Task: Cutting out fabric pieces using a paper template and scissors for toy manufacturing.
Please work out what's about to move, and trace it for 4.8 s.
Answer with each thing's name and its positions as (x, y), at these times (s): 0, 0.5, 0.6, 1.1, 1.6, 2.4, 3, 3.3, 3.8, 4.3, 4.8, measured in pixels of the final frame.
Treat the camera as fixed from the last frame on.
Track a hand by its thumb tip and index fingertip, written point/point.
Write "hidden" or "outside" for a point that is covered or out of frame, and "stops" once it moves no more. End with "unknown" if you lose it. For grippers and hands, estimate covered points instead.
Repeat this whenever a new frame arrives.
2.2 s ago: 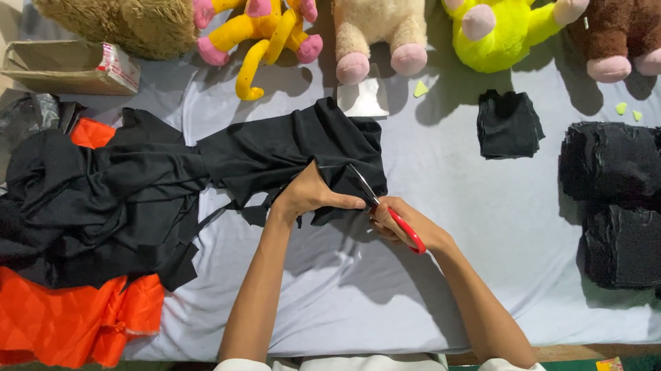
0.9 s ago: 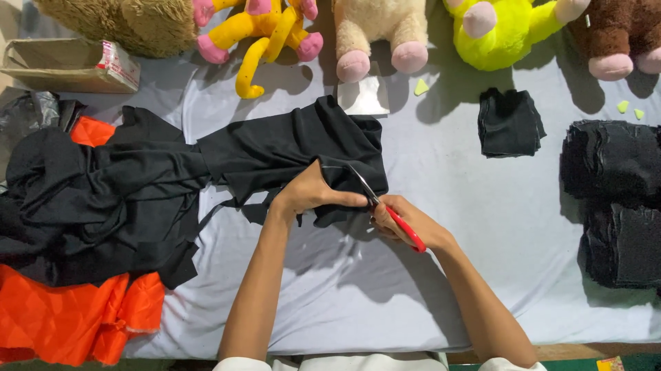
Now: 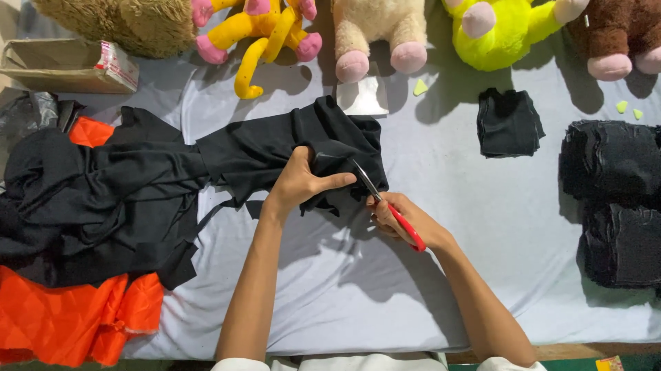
left hand: (347, 179)/(345, 161) (354, 192)/(357, 165) (357, 194)/(360, 166) (353, 196)/(358, 170) (358, 201)/(364, 172) (365, 210)/(360, 174) (350, 180)/(340, 181) (357, 174)/(350, 156) (358, 179)/(352, 145) (353, 185)/(353, 146) (362, 193)/(362, 147)

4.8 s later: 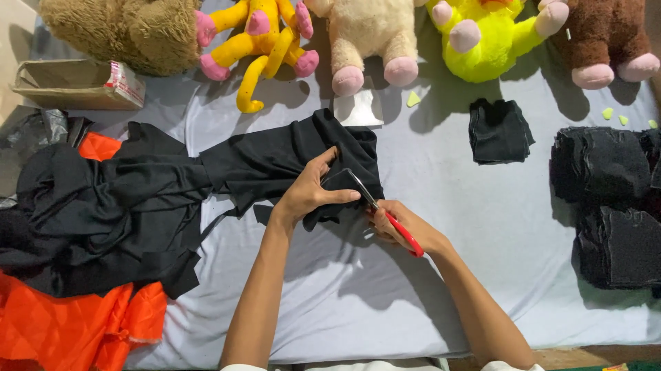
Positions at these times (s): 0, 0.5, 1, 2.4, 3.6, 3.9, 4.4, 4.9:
red-handled scissors: (383, 211) (383, 211) (382, 210) (383, 210) (382, 210) (388, 208) (399, 198) (392, 198)
left hand: (359, 199)/(359, 156) (359, 201)/(356, 147) (360, 207)/(354, 146) (349, 211)/(347, 158) (349, 210)/(352, 161) (359, 199)/(360, 173) (340, 177)/(333, 180) (355, 182)/(333, 165)
right hand: (372, 206)/(379, 229) (372, 205)/(380, 230) (372, 205)/(378, 230) (373, 206)/(387, 233) (373, 205)/(388, 233) (376, 201)/(383, 226) (398, 191)/(387, 208) (388, 190)/(382, 212)

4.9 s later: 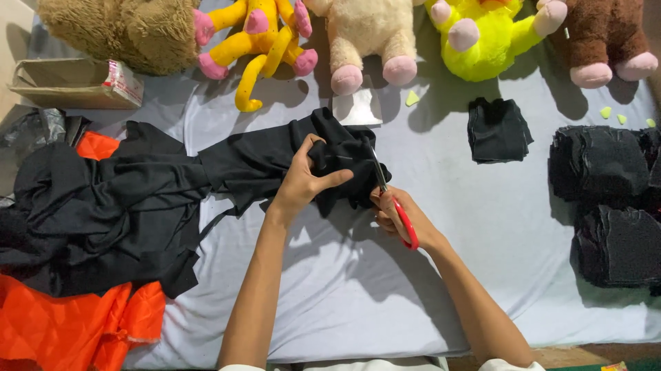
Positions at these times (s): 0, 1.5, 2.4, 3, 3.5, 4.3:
red-handled scissors: (390, 197) (381, 204) (380, 206) (381, 213) stops
left hand: (353, 181)/(331, 164) (351, 169)/(357, 155) (347, 170)/(350, 157) (353, 194)/(358, 162) (355, 195)/(360, 162) (356, 199)/(364, 165)
right hand: (386, 188)/(380, 211) (372, 197)/(368, 219) (370, 197)/(373, 222) (369, 208)/(375, 231) stops

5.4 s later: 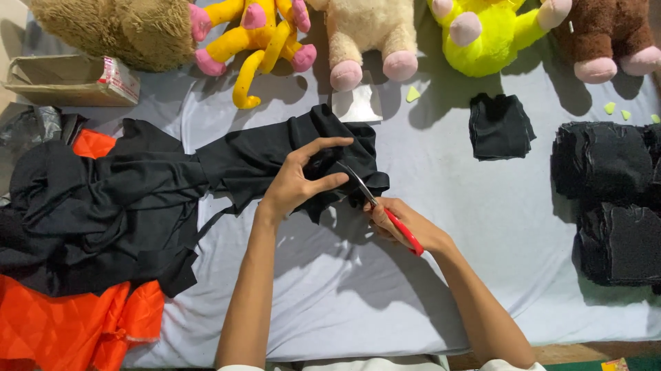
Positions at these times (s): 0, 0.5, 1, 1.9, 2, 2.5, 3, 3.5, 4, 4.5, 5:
left hand: (350, 178)/(351, 138) (348, 185)/(346, 165) (350, 188)/(352, 160) (352, 191)/(354, 156) (352, 192)/(356, 157) (357, 194)/(360, 157) (357, 193)/(361, 157) (359, 191)/(361, 155) (362, 194)/(364, 157) (364, 197)/(367, 158) (340, 171)/(348, 157)

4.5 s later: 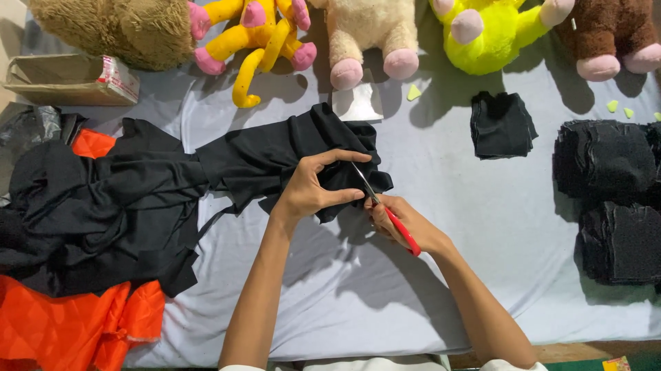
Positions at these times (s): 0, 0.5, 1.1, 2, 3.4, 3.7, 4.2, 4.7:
left hand: (364, 197)/(367, 158) (340, 170)/(348, 157) (349, 195)/(349, 161) (356, 197)/(359, 155) (366, 200)/(370, 154) (366, 198)/(369, 152) (367, 199)/(371, 153) (368, 202)/(373, 156)

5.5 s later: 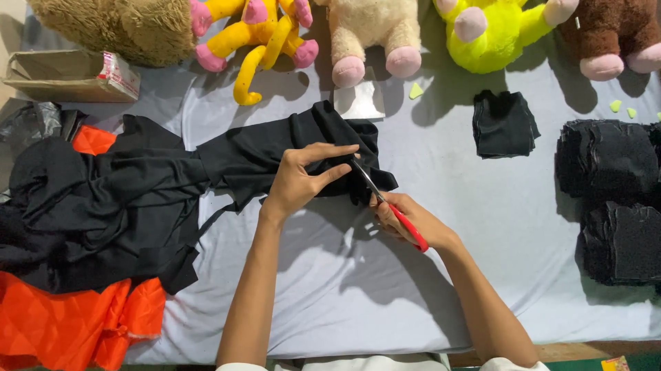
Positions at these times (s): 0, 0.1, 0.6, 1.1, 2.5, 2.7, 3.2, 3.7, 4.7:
left hand: (353, 170)/(357, 146) (354, 173)/(357, 144) (331, 141)/(322, 125) (320, 138)/(312, 143) (343, 185)/(345, 142) (347, 182)/(349, 160) (350, 181)/(350, 164) (350, 189)/(351, 164) (359, 193)/(361, 153)

